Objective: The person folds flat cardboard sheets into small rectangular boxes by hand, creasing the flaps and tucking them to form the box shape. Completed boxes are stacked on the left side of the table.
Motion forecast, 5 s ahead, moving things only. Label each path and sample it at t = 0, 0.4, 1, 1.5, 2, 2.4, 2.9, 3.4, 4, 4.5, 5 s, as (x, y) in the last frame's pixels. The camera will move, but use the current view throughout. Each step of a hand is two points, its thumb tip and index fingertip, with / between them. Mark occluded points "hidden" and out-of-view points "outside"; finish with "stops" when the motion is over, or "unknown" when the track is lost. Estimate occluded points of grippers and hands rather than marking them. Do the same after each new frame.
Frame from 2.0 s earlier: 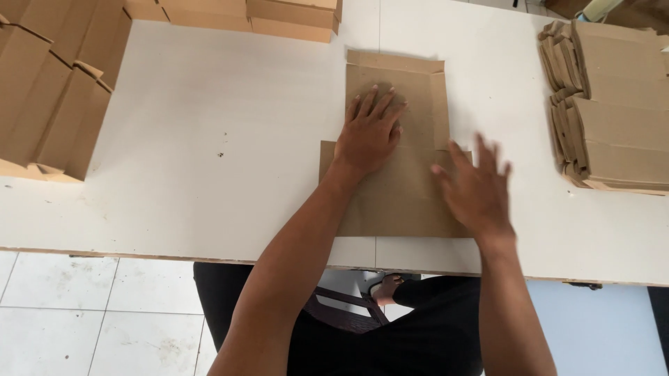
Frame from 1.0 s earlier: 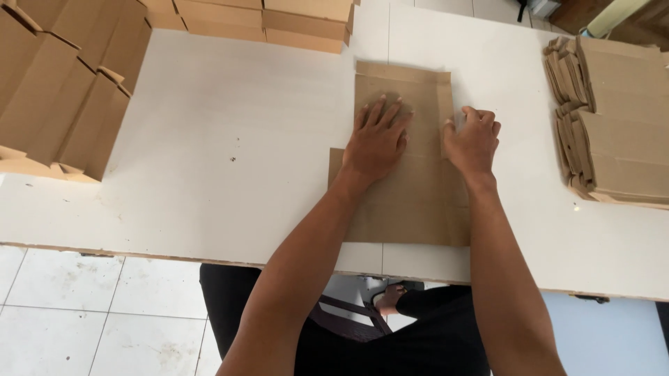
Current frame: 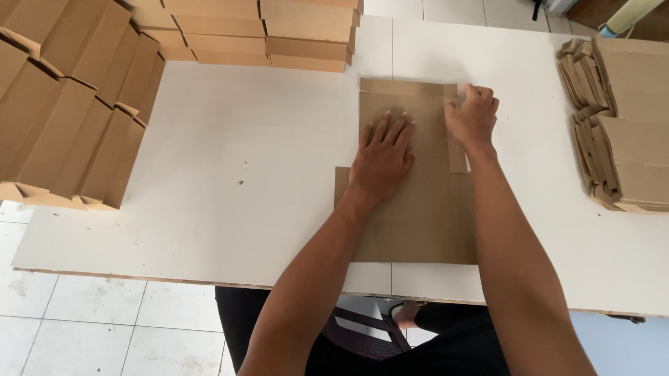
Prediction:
brown cardboard folding box: (410, 173) (409, 173) (414, 178) (393, 164) (393, 165) (396, 166) (399, 166) (401, 163) (399, 163) (401, 162) (400, 167)
left hand: (411, 150)/(411, 126) (411, 149)/(413, 125) (426, 174)/(430, 147) (432, 188)/(436, 157) (434, 200)/(440, 161) (434, 200)/(441, 160) (435, 200)/(442, 159) (435, 198)/(442, 156) (436, 194)/(427, 133) (380, 142)/(382, 109) (378, 143)/(382, 113)
right hand: (452, 106)/(462, 92) (422, 100)/(433, 87) (442, 116)/(448, 100) (473, 173)/(497, 167) (450, 171)/(469, 150) (440, 189)/(437, 190) (503, 152)/(497, 137) (490, 147)/(488, 120) (440, 170)/(442, 158) (430, 136)/(423, 116) (418, 155)/(422, 147)

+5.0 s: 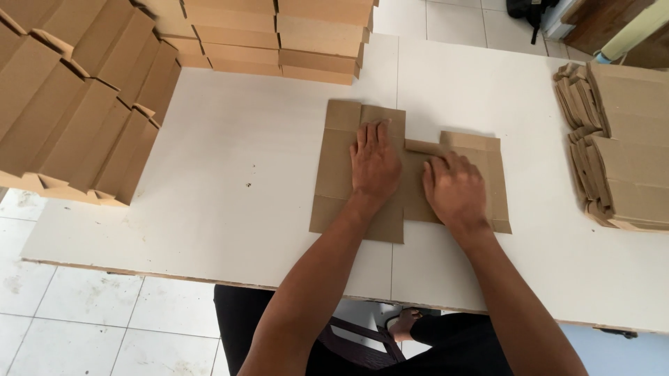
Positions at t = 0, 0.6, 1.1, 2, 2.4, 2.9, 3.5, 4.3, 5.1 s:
brown cardboard folding box: (403, 178) (405, 176) (409, 176) (412, 180) (411, 177) (412, 179) (415, 181) (414, 177) (431, 181)
left hand: (383, 153)/(388, 125) (393, 139)/(394, 114) (392, 130)/(401, 105) (386, 170)/(386, 145) (364, 151)/(368, 131) (353, 116)/(351, 114) (340, 183)/(328, 140) (358, 119)/(348, 121) (417, 250)/(404, 208)
right hand: (421, 166)/(425, 158) (416, 150)/(416, 129) (419, 150)/(420, 128) (426, 149)/(423, 128) stops

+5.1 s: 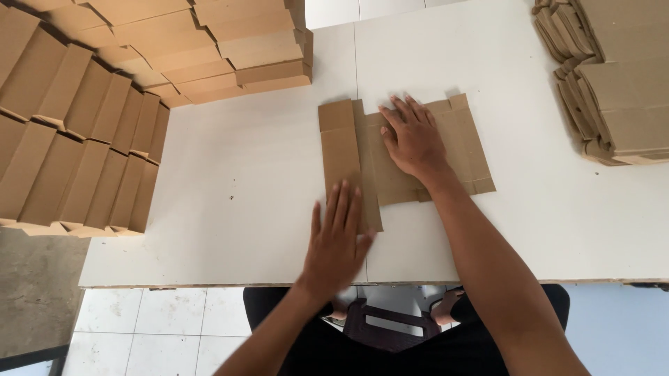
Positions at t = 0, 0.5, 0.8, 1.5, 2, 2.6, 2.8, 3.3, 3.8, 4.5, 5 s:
brown cardboard folding box: (389, 158) (386, 160) (372, 171) (372, 191) (370, 185) (376, 186) (373, 187) (373, 185) (375, 188) (373, 189) (369, 178)
left hand: (374, 228)/(359, 190) (392, 226)/(391, 192) (358, 224)/(352, 198) (366, 232)/(359, 206) (331, 221)/(306, 191) (334, 210)/(334, 172) (329, 210)/(330, 168) (335, 209)/(334, 164) (341, 206)/(342, 169) (343, 211)/(331, 162) (353, 190)/(333, 156)
right hand: (384, 129)/(381, 111) (384, 130)/(381, 114) (396, 117)/(385, 108) (418, 263)/(455, 222) (423, 229)/(451, 204) (415, 205)/(425, 174) (414, 205)/(421, 173) (407, 216)/(413, 174) (419, 211)/(430, 176) (414, 223)/(424, 174) (390, 197)/(417, 153)

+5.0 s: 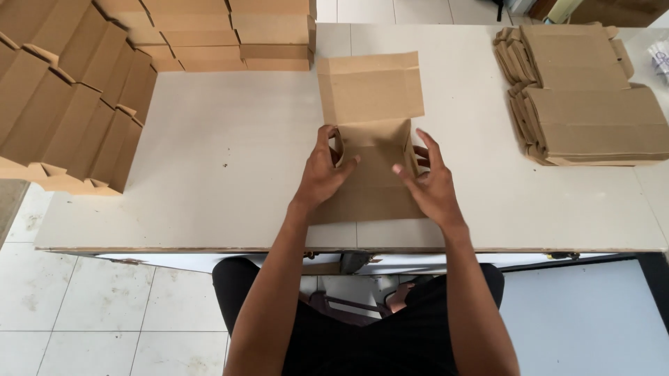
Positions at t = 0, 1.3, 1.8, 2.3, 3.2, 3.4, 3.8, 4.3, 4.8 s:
brown cardboard folding box: (372, 151) (369, 140) (368, 142) (365, 148) (374, 122) (376, 104) (374, 102) (368, 112) (370, 111)
left hand: (355, 162)/(338, 131) (356, 181)/(333, 139) (357, 200)/(330, 136) (348, 225)/(328, 144) (343, 110)/(335, 95) (346, 94)/(340, 78) (337, 92)/(333, 83) (315, 80)/(341, 73) (349, 120)/(336, 71)
right hand: (394, 165)/(417, 132) (408, 166)/(426, 142) (401, 162)/(403, 142) (402, 159)/(400, 143) (405, 127)/(410, 125) (410, 108)/(422, 97) (406, 96)/(415, 72) (436, 87)/(413, 90) (404, 107)/(406, 86)

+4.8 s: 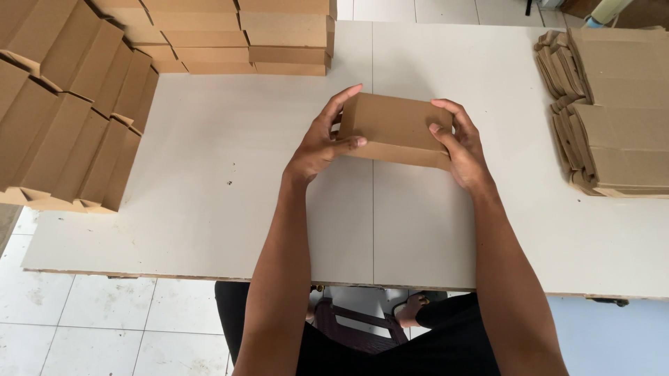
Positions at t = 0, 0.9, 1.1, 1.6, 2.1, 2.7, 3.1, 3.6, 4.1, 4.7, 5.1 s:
brown cardboard folding box: (396, 131) (397, 113) (397, 113) (401, 117) (402, 112) (396, 108) (397, 125) (401, 133) (403, 137) (402, 136) (404, 119)
left hand: (373, 143)/(359, 85) (351, 113)/(331, 93) (353, 113)/(342, 103) (363, 113)/(349, 91) (416, 163)/(388, 94) (400, 162)/(378, 92) (350, 114)/(364, 90) (372, 143)/(382, 102) (373, 171)/(381, 120) (373, 169)/(383, 142) (385, 146)/(388, 117)
right hand: (434, 126)/(438, 102) (424, 125)/(436, 98) (421, 125)/(436, 99) (418, 124)/(437, 100) (419, 124)/(437, 104) (409, 143)/(430, 103) (432, 160)/(430, 111) (429, 169)/(429, 111) (431, 173)/(427, 123) (435, 168)/(425, 137) (444, 136)/(441, 108)

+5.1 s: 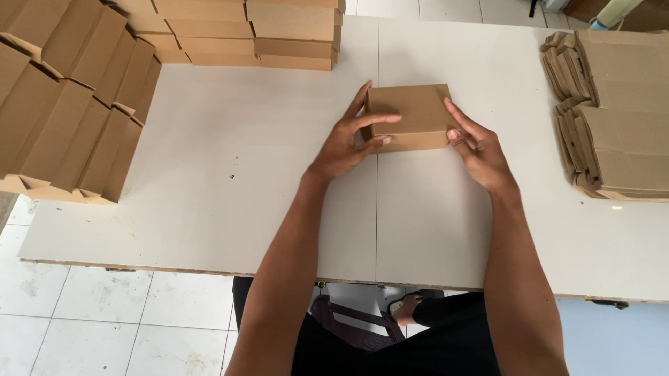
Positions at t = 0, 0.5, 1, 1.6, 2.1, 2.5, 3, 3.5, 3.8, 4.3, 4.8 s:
left hand: (390, 142)/(395, 112) (380, 122)/(396, 95) (388, 120)/(403, 102) (385, 122)/(399, 109) (386, 120)/(403, 106) (394, 120)/(408, 110) (396, 119)/(407, 111) (381, 109)/(386, 81) (379, 118)/(391, 76) (390, 153)/(394, 96) (385, 149)/(396, 102)
right hand: (450, 134)/(448, 106) (442, 126)/(436, 101) (432, 126)/(426, 108) (431, 121)/(422, 110) (433, 120)/(424, 107) (426, 121)/(419, 106) (427, 122)/(422, 108) (441, 117)/(442, 99) (439, 119)/(435, 81) (433, 159)/(435, 114) (433, 169)/(430, 125)

